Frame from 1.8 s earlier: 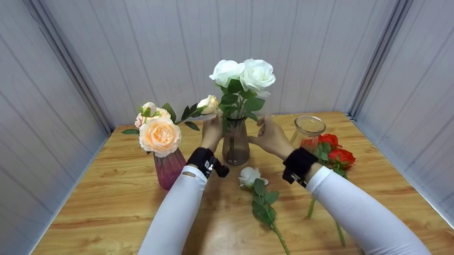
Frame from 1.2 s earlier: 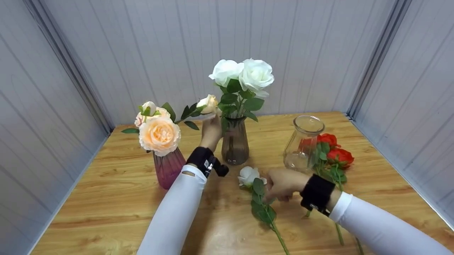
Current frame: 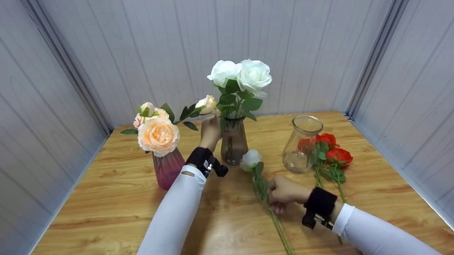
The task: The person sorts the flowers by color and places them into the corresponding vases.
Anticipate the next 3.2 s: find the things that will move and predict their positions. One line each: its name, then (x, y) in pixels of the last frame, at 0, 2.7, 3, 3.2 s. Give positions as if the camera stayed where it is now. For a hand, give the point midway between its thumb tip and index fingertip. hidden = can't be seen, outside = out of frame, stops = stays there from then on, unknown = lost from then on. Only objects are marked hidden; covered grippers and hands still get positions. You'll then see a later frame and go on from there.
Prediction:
white rose: (250, 161) hidden hidden (323, 119)

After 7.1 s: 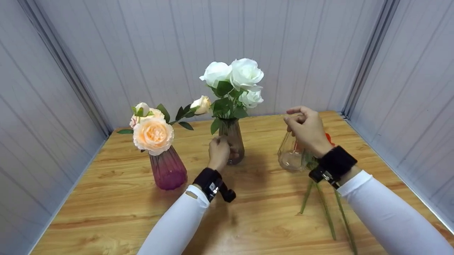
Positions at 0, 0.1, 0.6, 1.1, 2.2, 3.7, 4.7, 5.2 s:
red rose: hidden hidden hidden (332, 152) (337, 138) (450, 106) (430, 108) (391, 129)

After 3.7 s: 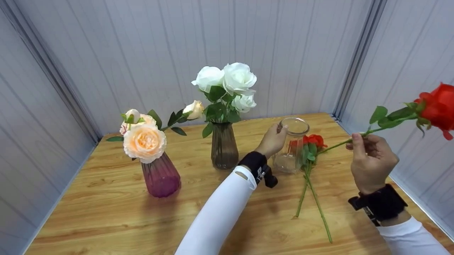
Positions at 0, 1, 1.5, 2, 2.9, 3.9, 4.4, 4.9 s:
red rose: (437, 108) (415, 110) (378, 130) (310, 127) (307, 124) (300, 122) stops
red rose: (296, 146) (296, 146) (296, 146) hidden hidden hidden hidden (353, 94)
right hand: (354, 134) (332, 123) (312, 126) (294, 128) (305, 131) (308, 182) (309, 167) (318, 145)

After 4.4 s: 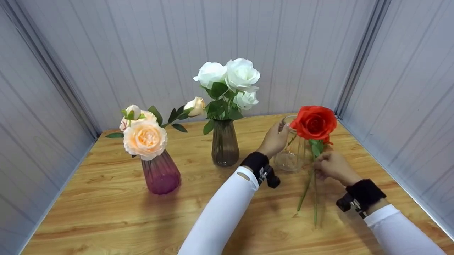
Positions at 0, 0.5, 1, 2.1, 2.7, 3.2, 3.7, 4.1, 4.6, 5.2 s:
red rose: hidden (357, 92) (394, 103) (446, 188) (415, 142) (403, 140) (355, 116) (345, 109) (354, 107) (354, 107)
right hand: (310, 165) (320, 143) (327, 139) (356, 133) (325, 126) (315, 128) (307, 130) (309, 135) (316, 166) (309, 173)

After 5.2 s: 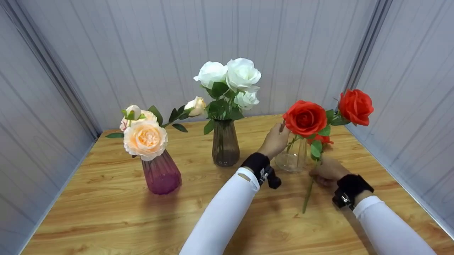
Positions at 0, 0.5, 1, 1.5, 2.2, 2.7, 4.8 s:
red rose: (321, 140) (344, 124) (371, 105) (395, 109) (388, 180) (412, 195) hidden
right hand: (309, 173) (315, 159) (327, 146) (336, 142) (338, 137) (343, 135) unknown

